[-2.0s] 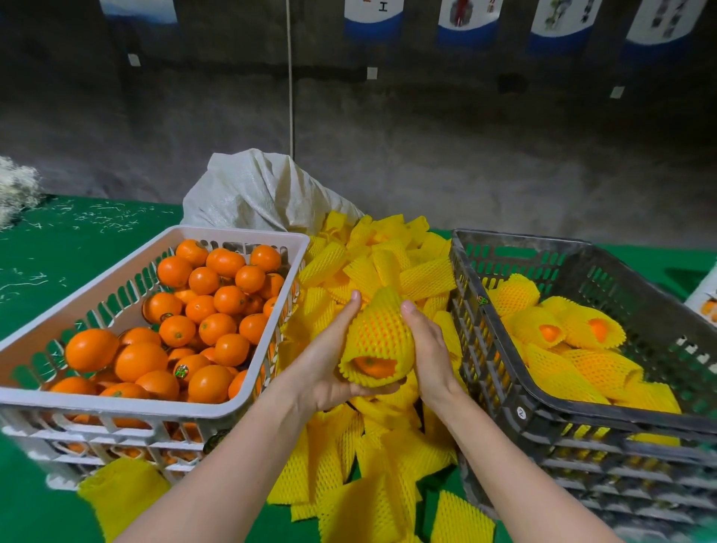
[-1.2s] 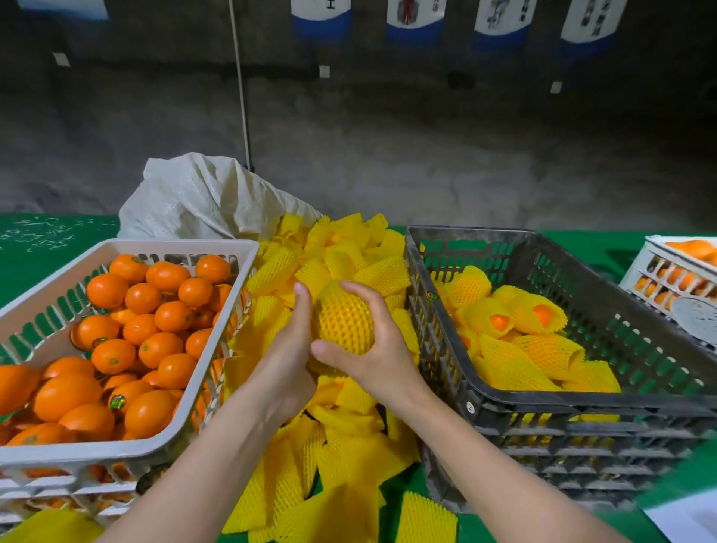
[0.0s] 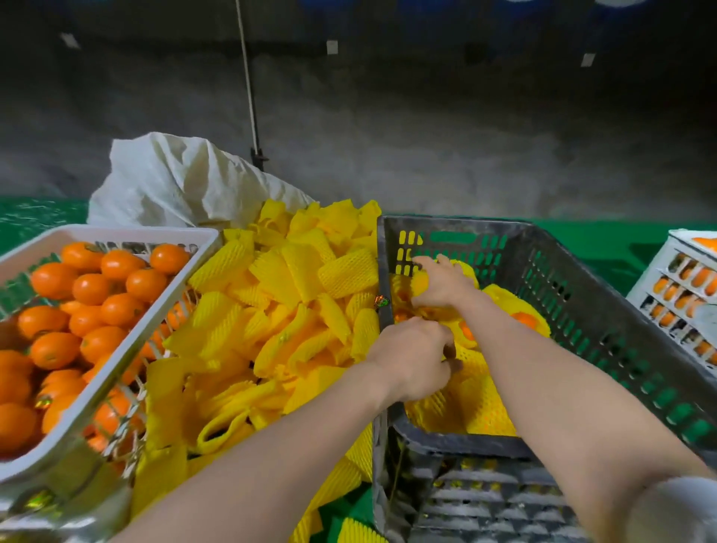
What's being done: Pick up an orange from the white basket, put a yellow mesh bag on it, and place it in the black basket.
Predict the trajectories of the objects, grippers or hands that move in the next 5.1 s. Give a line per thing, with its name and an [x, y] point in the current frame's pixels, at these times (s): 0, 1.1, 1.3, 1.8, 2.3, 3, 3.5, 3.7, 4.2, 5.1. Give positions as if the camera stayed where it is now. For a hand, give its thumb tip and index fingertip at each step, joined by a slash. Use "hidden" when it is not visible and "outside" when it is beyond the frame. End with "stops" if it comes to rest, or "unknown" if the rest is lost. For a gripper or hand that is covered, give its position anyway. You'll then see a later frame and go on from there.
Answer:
yellow mesh sleeve: hidden [230, 372] [207, 368] [89, 337] [34, 383] [47, 370] [103, 423] [170, 389] [156, 377] [179, 361]
orange: [66, 419] [66, 419] [66, 419] [66, 419] [34, 387] outside [105, 328] [114, 341] [138, 340] [158, 354]
left hand: [459, 351]/[446, 347] [230, 380]/[231, 359] [216, 358]/[186, 369] [83, 336]/[104, 320] [46, 401]/[63, 390] outside/[27, 286] [125, 323]/[127, 294] [130, 331]/[155, 305] [128, 306]/[165, 300] [126, 305]/[136, 330]
right hand: [409, 302]/[415, 259] [219, 361]/[210, 335] [218, 344]/[230, 308] [56, 332]/[97, 330] [47, 345]/[43, 329] [69, 323]/[54, 321] [104, 372]/[82, 371] [174, 339]/[150, 345] [165, 337]/[161, 342] [208, 305]/[152, 339]

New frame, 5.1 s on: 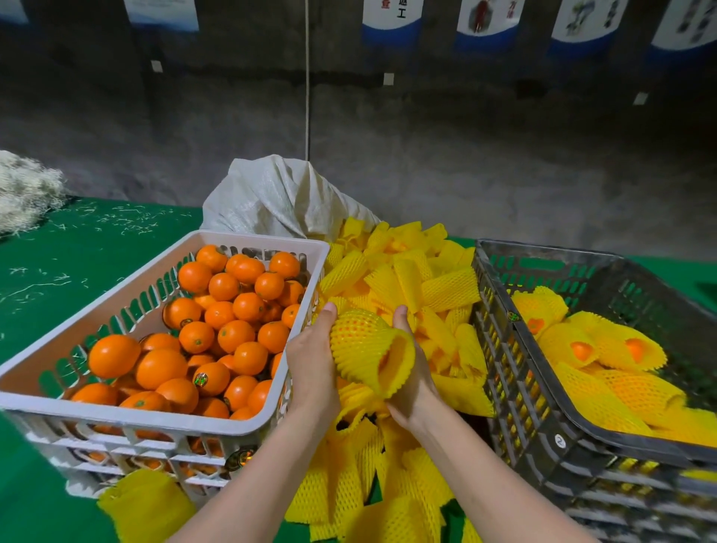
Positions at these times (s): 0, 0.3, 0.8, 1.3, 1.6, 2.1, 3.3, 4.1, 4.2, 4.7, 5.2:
yellow mesh sleeve: [371, 350] [368, 354] [374, 352] [377, 350] [384, 361] [394, 347] hidden hidden hidden hidden hidden
orange: [362, 343] [365, 351] [374, 354] [378, 349] [387, 358] [397, 348] hidden hidden hidden hidden hidden
yellow mesh sleeve: hidden hidden hidden hidden hidden hidden hidden hidden [422, 442] [367, 368] [256, 325]
left hand: [331, 301]/[340, 321] [336, 298]/[322, 348] [341, 297]/[351, 333] [370, 309]/[401, 329] [391, 332]/[399, 339] [371, 297]/[387, 307] [549, 336]/[569, 338] [366, 368]/[381, 362] [367, 378]/[376, 369] [377, 371]/[359, 373] [234, 344]/[237, 342]
right hand: [393, 306]/[347, 330] [378, 302]/[341, 318] [378, 312]/[356, 318] [387, 312]/[381, 303] [394, 312]/[377, 325] [370, 363]/[390, 315] [559, 396]/[567, 396] [445, 495]/[430, 450] [441, 434]/[429, 419] [388, 366]/[395, 337] [283, 286]/[281, 305]

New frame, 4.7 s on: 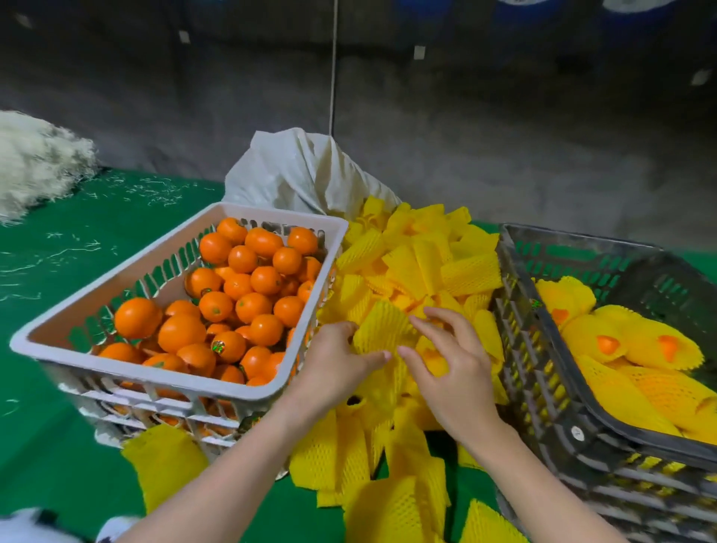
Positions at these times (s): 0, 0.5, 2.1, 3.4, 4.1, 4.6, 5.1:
yellow mesh sleeve: [379, 345] [271, 295] [350, 317] [400, 333] [397, 336] [397, 340] [557, 265]
orange: [287, 261] [287, 261] [304, 301] [391, 323] [397, 336] [400, 333] [561, 273]
left hand: [389, 348]/[371, 349] [248, 312]/[252, 310] [319, 282]/[336, 273] [366, 277]/[352, 329] [393, 290]/[417, 318] [396, 295]/[406, 306] [480, 275]/[494, 280]
right hand: [401, 343]/[409, 315] [298, 259]/[296, 276] [349, 264]/[341, 281] [412, 285]/[368, 299] [420, 302]/[396, 304] [399, 331]/[401, 296] [517, 287]/[566, 245]

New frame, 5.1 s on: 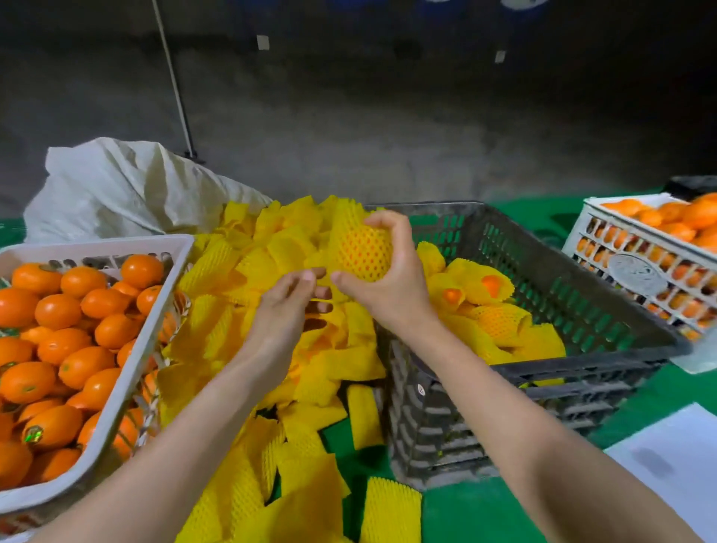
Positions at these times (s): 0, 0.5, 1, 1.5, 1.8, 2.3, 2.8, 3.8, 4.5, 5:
yellow mesh sleeve: [361, 244] [405, 279] hidden hidden hidden hidden hidden hidden hidden hidden
orange: [364, 252] [406, 282] hidden hidden hidden hidden hidden hidden hidden hidden
yellow mesh sleeve: hidden hidden [278, 345] [288, 345] [180, 353] [79, 380] [84, 378] [117, 378] [113, 373] [172, 341]
orange: [142, 271] [142, 271] [142, 271] [142, 271] [142, 271] [142, 271] [139, 267] [106, 305] [134, 323] [156, 338]
left hand: [305, 269]/[326, 269] [404, 301]/[390, 278] [256, 281]/[258, 276] [213, 321]/[209, 297] [187, 329]/[181, 316] [68, 271]/[65, 268] [152, 271]/[125, 258] [81, 295]/[110, 281] unknown
right hand: [331, 274]/[364, 223] [400, 304]/[389, 266] [289, 323]/[282, 310] [295, 326]/[277, 308] [188, 334]/[200, 323] [88, 344]/[84, 334] [95, 346]/[88, 333] [118, 320]/[110, 313] [155, 321]/[176, 331] [169, 294]/[165, 307]

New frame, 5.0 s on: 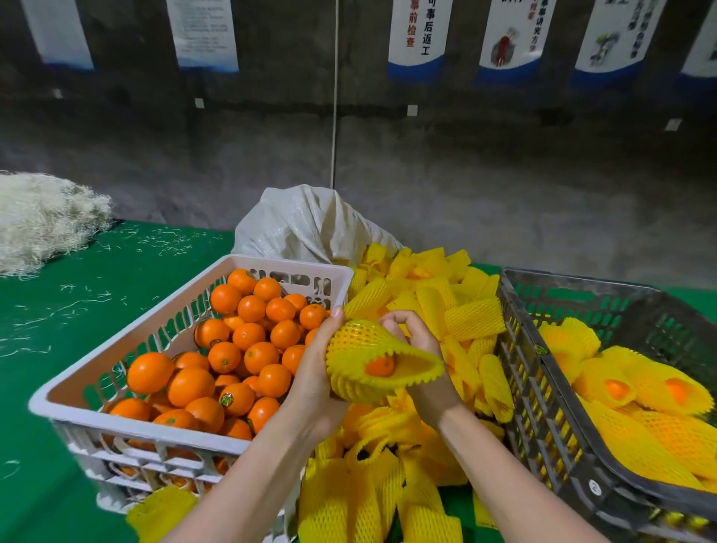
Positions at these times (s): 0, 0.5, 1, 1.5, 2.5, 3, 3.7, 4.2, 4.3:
yellow mesh sleeve: [378, 360] [374, 357] [372, 359] [380, 356] [375, 363] [499, 327] [613, 332] [609, 341] [608, 343]
orange: [364, 355] [371, 353] [372, 358] [382, 359] [377, 355] [506, 319] [617, 334] [613, 344] [612, 346]
left hand: [350, 312]/[384, 324] [350, 306]/[335, 358] [342, 314]/[358, 322] [364, 307]/[371, 327] [375, 319]/[366, 324] [436, 312]/[452, 321] [620, 386]/[607, 378] [562, 338]/[579, 339] [511, 319]/[531, 323]
right hand: [382, 322]/[374, 331] [394, 320]/[358, 327] [395, 327]/[375, 328] [393, 324]/[378, 337] [354, 369]/[374, 324] [467, 318]/[510, 292] [594, 339]/[621, 308] [554, 302]/[559, 288] [521, 299]/[522, 286]

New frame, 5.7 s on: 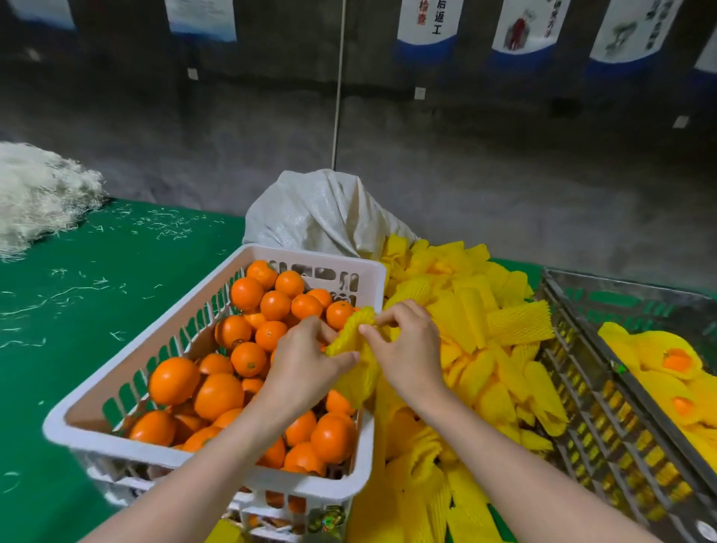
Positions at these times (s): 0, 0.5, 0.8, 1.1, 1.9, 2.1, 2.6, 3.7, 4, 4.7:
yellow mesh sleeve: [356, 356] [285, 404] [287, 402] [280, 394] [395, 419] [428, 423] [494, 418] [479, 399] [482, 392] [487, 396]
orange: [307, 308] [307, 308] [307, 308] [313, 305] [373, 341] [400, 347] [440, 366] [452, 385] [454, 381] [463, 383]
right hand: [361, 329]/[373, 326] [302, 368]/[294, 352] [305, 374]/[296, 369] [287, 358]/[291, 350] [400, 378]/[409, 370] [435, 383]/[442, 374] [510, 370]/[519, 374] [493, 362]/[472, 355] [505, 343]/[469, 368] [507, 362]/[472, 352]

